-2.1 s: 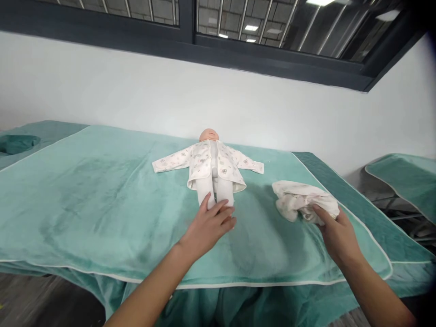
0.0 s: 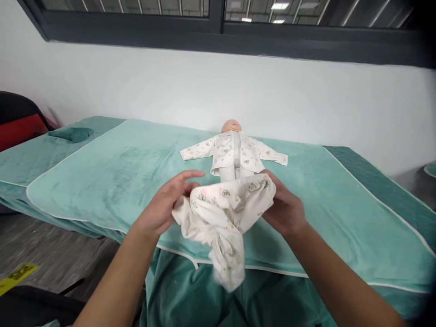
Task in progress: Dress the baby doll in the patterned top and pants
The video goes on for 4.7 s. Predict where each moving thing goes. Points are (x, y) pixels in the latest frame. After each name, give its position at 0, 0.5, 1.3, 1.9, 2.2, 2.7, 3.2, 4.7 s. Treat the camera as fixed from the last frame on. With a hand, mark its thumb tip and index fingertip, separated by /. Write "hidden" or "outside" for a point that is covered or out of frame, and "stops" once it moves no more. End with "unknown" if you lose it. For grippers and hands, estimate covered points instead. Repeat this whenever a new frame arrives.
patterned baby pants: (223, 218) (245, 188) (249, 176) (247, 203) (235, 192) (237, 199) (240, 204) (241, 226)
left hand: (180, 179)/(200, 177) (220, 164)/(221, 147) (260, 126)/(255, 127) (249, 160)/(246, 162) (238, 159)/(241, 155) (234, 162)/(239, 153) (243, 199)/(243, 192) (247, 203)/(248, 202)
right hand: (266, 184)/(265, 187) (311, 153)/(303, 157) (297, 79)/(268, 114) (261, 141)/(241, 147) (251, 164)/(231, 164) (250, 186)/(228, 174) (258, 172)/(245, 169) (257, 200)/(252, 199)

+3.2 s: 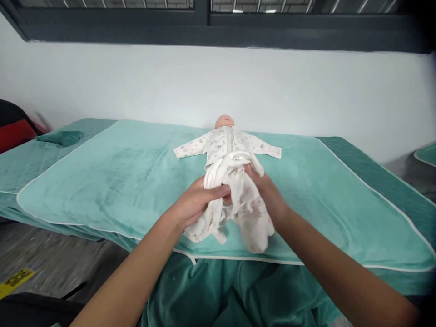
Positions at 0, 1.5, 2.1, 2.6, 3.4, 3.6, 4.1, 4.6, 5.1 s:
patterned baby pants: (232, 200) (236, 221) (240, 201) (237, 178) (228, 177) (228, 177) (228, 177) (230, 176) (233, 174)
left hand: (232, 194)/(233, 187) (240, 198)/(241, 198) (261, 177)/(254, 170) (247, 154)/(245, 152) (226, 150)/(226, 155) (225, 150)/(226, 155) (228, 156)/(228, 153) (233, 161)/(229, 159) (234, 144)/(230, 150)
right hand: (247, 167)/(236, 165) (250, 195)/(246, 194) (257, 179)/(252, 176) (255, 160)/(250, 159) (226, 160)/(229, 162) (229, 160)/(233, 160) (237, 156)/(236, 155) (234, 151)/(235, 154) (239, 165)/(233, 165)

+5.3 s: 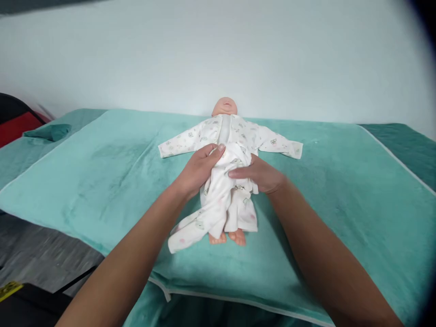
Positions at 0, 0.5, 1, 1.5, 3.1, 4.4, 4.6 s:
patterned baby pants: (222, 195) (225, 190) (229, 195) (227, 197) (215, 215) (219, 199) (218, 199)
left hand: (228, 147)/(225, 159) (226, 155)/(228, 149) (228, 165)/(232, 163) (228, 167)/(234, 167) (190, 206)/(188, 204) (193, 201)/(191, 219) (194, 202)/(196, 219)
right hand: (228, 176)/(220, 164) (228, 177)/(217, 170) (232, 167)/(220, 154) (231, 172)/(217, 166) (214, 213)/(217, 205) (220, 181)/(224, 182) (221, 183)/(224, 184)

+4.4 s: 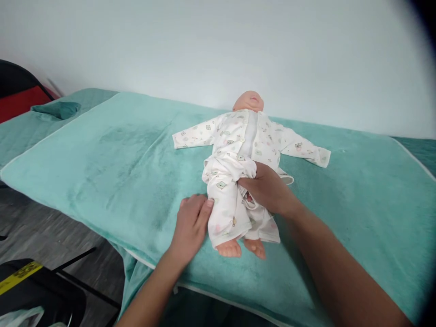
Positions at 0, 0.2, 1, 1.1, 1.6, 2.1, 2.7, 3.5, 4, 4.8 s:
patterned baby top: (249, 138) (249, 138) (249, 138) (249, 138) (252, 135) (286, 145) (295, 136) stops
patterned baby pants: (235, 200) (234, 200) (238, 204) (239, 206) (240, 207) (240, 207) (238, 205) (241, 201) (242, 203) (247, 188)
left hand: (211, 199)/(206, 218) (212, 201)/(211, 219) (225, 166)/(229, 152) (226, 172)/(228, 159) (226, 158)/(224, 155) (181, 147)/(182, 151) (211, 174)/(213, 169) (216, 183)/(215, 182) (217, 189)/(217, 187) (223, 152)/(222, 151)
right hand: (243, 181)/(248, 183) (243, 183)/(247, 185) (252, 175)/(262, 190) (261, 167)/(259, 182) (250, 170)/(257, 166) (326, 151)/(324, 155) (275, 194)/(275, 188) (272, 173)/(275, 176) (272, 191)/(266, 184) (271, 171)/(274, 164)

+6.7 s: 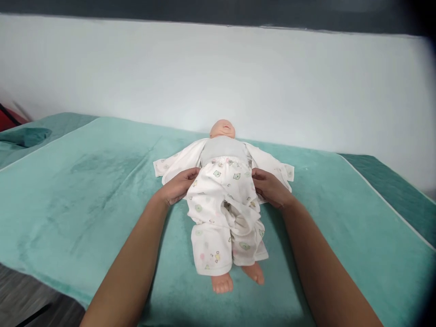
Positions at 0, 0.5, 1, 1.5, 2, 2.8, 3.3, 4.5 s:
patterned baby pants: (226, 211) (226, 212) (221, 213) (226, 221) (225, 213) (228, 213) (226, 210) (228, 213)
right hand: (247, 180)/(250, 181) (244, 167)/(250, 167) (246, 171)/(246, 169) (245, 174)/(251, 172) (239, 150)/(242, 155) (238, 146)/(241, 147) (246, 167)/(246, 169) unknown

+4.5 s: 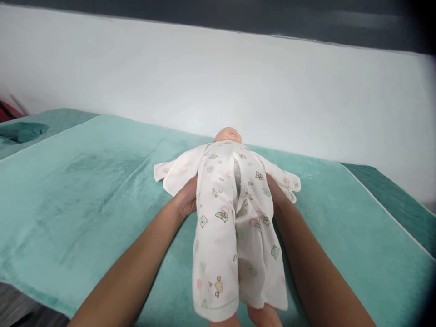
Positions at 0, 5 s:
left hand: (218, 173)/(224, 172) (206, 170)/(209, 168)

